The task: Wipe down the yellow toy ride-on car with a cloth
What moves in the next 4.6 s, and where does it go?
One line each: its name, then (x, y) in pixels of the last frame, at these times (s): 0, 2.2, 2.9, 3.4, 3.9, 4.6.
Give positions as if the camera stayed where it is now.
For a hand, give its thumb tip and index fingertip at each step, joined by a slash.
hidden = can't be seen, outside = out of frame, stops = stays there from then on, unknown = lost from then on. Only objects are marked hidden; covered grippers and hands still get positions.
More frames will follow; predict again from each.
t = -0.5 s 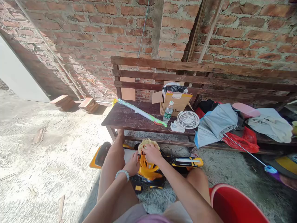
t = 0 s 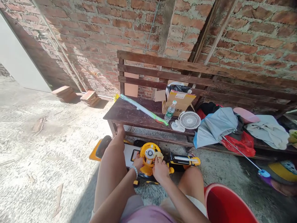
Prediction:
yellow patterned cloth: (159, 158) (159, 162) (158, 153) (155, 165) (177, 159) (193, 161)
right hand: (155, 167)/(155, 158) (156, 159)/(157, 157) (154, 148)/(154, 147) (153, 161)/(154, 159) (175, 154)/(174, 153) (187, 157)/(187, 157)

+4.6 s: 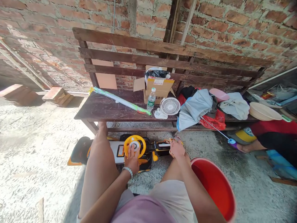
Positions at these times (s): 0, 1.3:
yellow patterned cloth: (176, 145) (167, 154)
right hand: (170, 143)/(171, 143) (170, 149)/(173, 146)

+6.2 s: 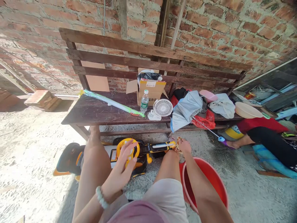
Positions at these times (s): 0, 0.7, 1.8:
yellow patterned cloth: (178, 146) (167, 143) (134, 140)
left hand: (129, 153)/(129, 141) (131, 169)/(130, 150) (130, 166)/(126, 151)
right hand: (180, 140)/(179, 140) (162, 143)/(163, 144) (132, 144)/(133, 138)

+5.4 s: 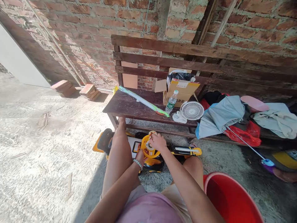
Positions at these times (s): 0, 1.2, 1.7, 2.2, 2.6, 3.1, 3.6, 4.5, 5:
yellow patterned cloth: (152, 136) (171, 162) (175, 163) (170, 148) (182, 151) (175, 153) (189, 152) (184, 153) (197, 152)
left hand: (144, 148)/(145, 148) (148, 147)/(142, 142) (161, 158)/(163, 150) (158, 160)/(159, 147) stops
right hand: (151, 140)/(152, 136) (171, 157)/(167, 157) (177, 161)/(175, 161) (171, 145)/(168, 144) (183, 149)/(181, 148) (175, 149)/(172, 145) (186, 149)/(184, 150) (183, 149)/(182, 149) (202, 148)/(199, 145)

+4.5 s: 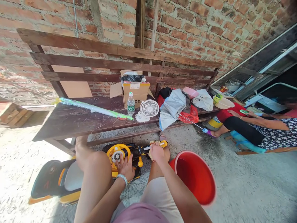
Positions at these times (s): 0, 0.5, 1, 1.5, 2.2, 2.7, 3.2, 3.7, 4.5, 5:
yellow patterned cloth: (153, 150) (163, 144) (164, 147) (155, 152) (151, 158) (153, 156) (157, 154) (161, 151) (161, 150) (151, 155)
left hand: (130, 169)/(131, 155) (130, 170)/(131, 156) (128, 171)/(130, 157) (130, 170)/(131, 158) (130, 172)/(131, 162) stops
right hand: (151, 147)/(151, 147) (166, 140)/(163, 137) (163, 137)/(162, 141) (156, 147)/(158, 145) (149, 154)/(149, 151) (152, 152)/(153, 146) unknown

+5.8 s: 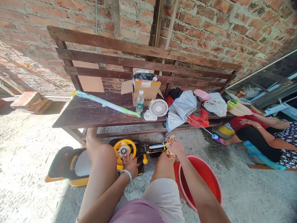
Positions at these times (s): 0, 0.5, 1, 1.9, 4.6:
yellow patterned cloth: (170, 147) (169, 150) (159, 155) (155, 149) (139, 148)
right hand: (170, 145)/(169, 142) (171, 146)/(172, 143) (159, 147)/(159, 149) (154, 143)/(154, 144) (138, 155)/(138, 154)

